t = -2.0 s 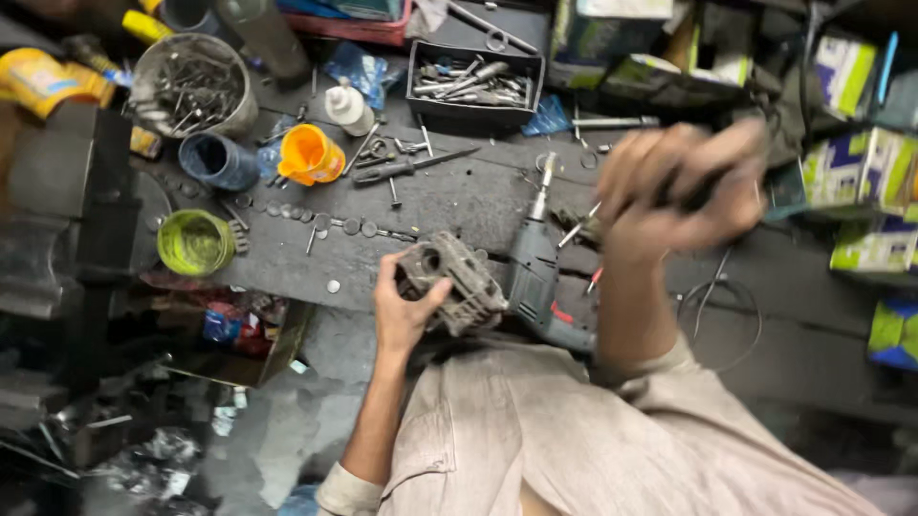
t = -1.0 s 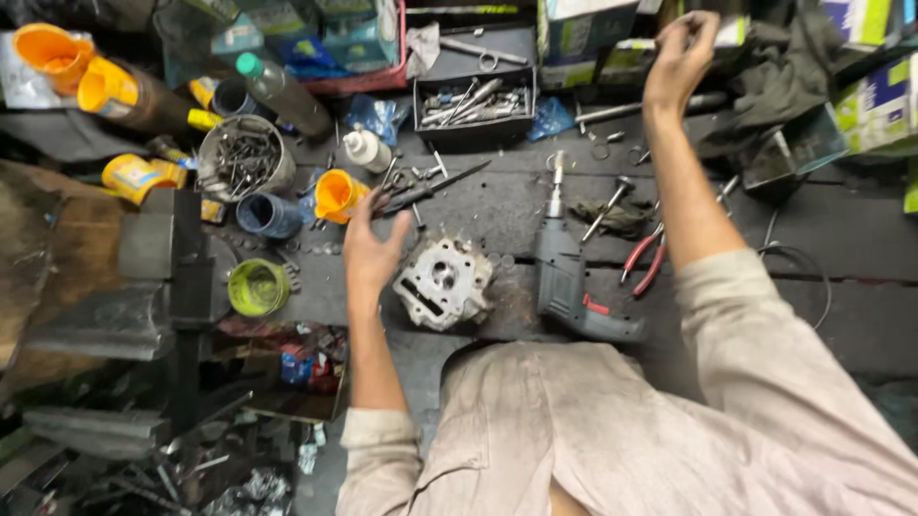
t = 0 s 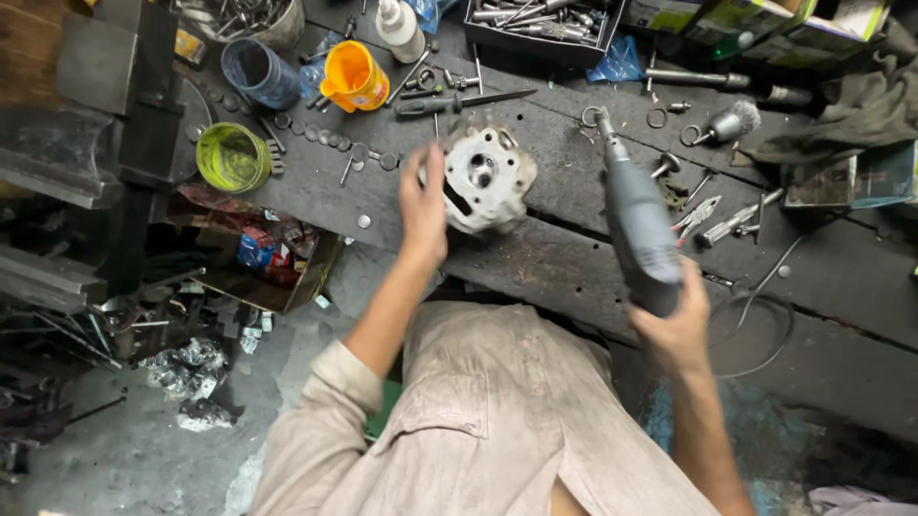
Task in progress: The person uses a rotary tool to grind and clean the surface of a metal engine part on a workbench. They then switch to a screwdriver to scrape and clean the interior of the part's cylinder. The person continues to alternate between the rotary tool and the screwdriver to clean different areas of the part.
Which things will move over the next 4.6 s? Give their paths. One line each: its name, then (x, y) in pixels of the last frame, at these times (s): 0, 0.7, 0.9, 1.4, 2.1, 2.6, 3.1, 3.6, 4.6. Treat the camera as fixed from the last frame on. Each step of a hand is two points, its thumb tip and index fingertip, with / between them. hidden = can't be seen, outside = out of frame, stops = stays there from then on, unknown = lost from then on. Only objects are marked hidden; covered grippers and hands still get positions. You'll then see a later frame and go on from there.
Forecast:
metal engine cylinder head: (483, 179) (485, 181) (487, 183) (475, 176) (497, 189) (522, 172) (523, 173) (504, 143) (514, 148)
gray electric drill with grinding bit: (640, 222) (617, 269) (607, 266) (583, 249) (678, 288) (770, 322) (747, 338) (627, 335) (576, 337)
left hand: (439, 157)/(437, 146) (433, 111)/(456, 111) (416, 96)/(468, 105) (398, 102)/(466, 108) (455, 128)/(463, 127) (564, 335)/(569, 313) (587, 133)/(570, 122) (540, 68)/(525, 73) (551, 84)/(543, 82)
right hand: (619, 313)/(651, 258) (671, 361)/(665, 296) (666, 357)/(657, 267) (679, 334)/(631, 219) (741, 382)/(711, 268) (763, 434)/(822, 375) (743, 440)/(740, 383) (651, 415)/(668, 339) (592, 404)/(617, 338)

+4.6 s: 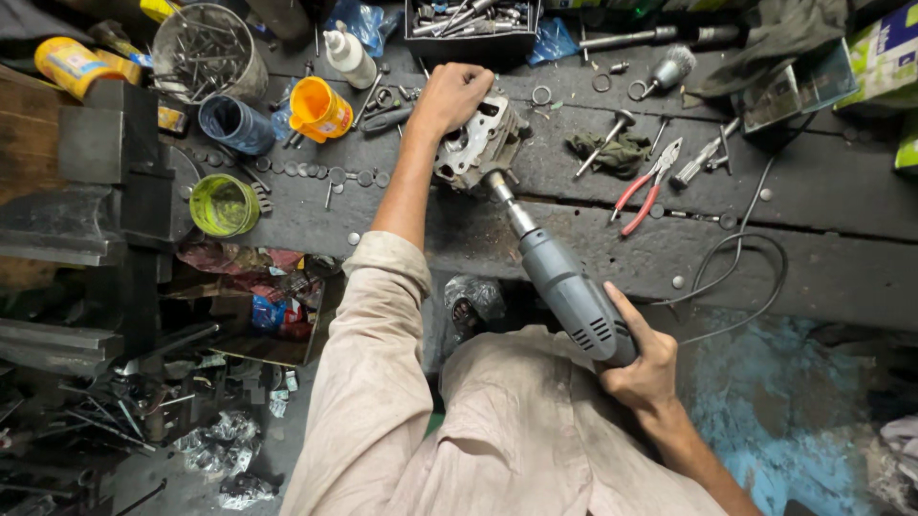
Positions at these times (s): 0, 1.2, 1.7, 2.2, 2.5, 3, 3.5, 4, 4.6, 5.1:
gray electric drill with grinding bit: (571, 291) (567, 286) (583, 265) (551, 284) (550, 275) (556, 283) (559, 295) (545, 284) (536, 288) (538, 299)
right hand: (604, 355)/(609, 282) (591, 361)/(610, 281) (614, 339)/(615, 262) (600, 344)/(583, 267) (583, 336)/(593, 265) (583, 343)/(593, 276) (581, 347)/(592, 283) (567, 344)/(582, 281) (561, 350)/(572, 288) (564, 359)/(576, 297)

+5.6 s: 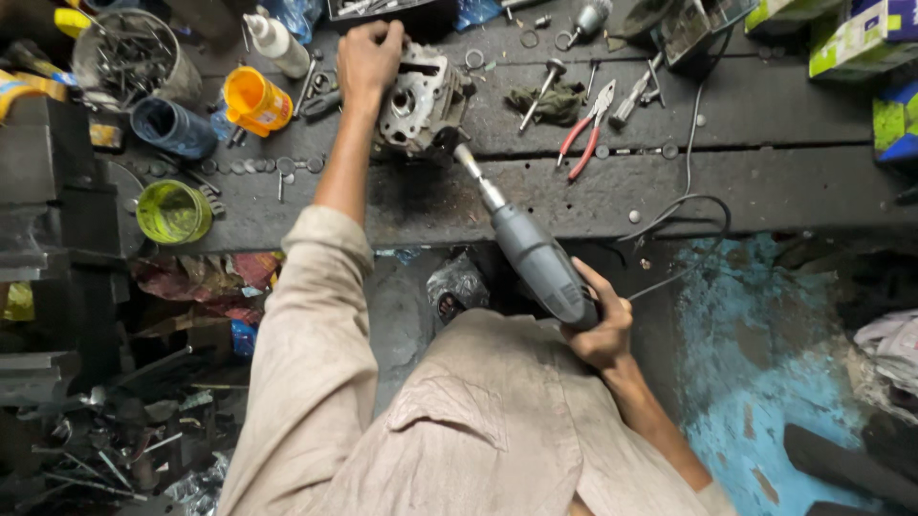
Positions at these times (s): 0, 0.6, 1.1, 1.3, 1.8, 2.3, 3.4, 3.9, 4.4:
gray electric drill with grinding bit: (538, 262) (521, 242) (548, 186) (573, 164) (583, 247) (521, 235) (522, 212) (498, 241) (540, 268)
left hand: (402, 13)/(403, 25) (406, 30)/(401, 44) (419, 35)/(411, 59) (425, 38)/(412, 55) (419, 35)/(404, 61) (422, 41)/(408, 53) (421, 35)/(408, 62) stops
right hand: (558, 312)/(571, 253) (553, 297)/(559, 230) (596, 255)/(576, 188) (628, 237)/(603, 196) (611, 300)/(615, 228) (552, 294)/(555, 223) (571, 256)/(556, 169) (531, 300)/(533, 232) (556, 326)/(569, 257)

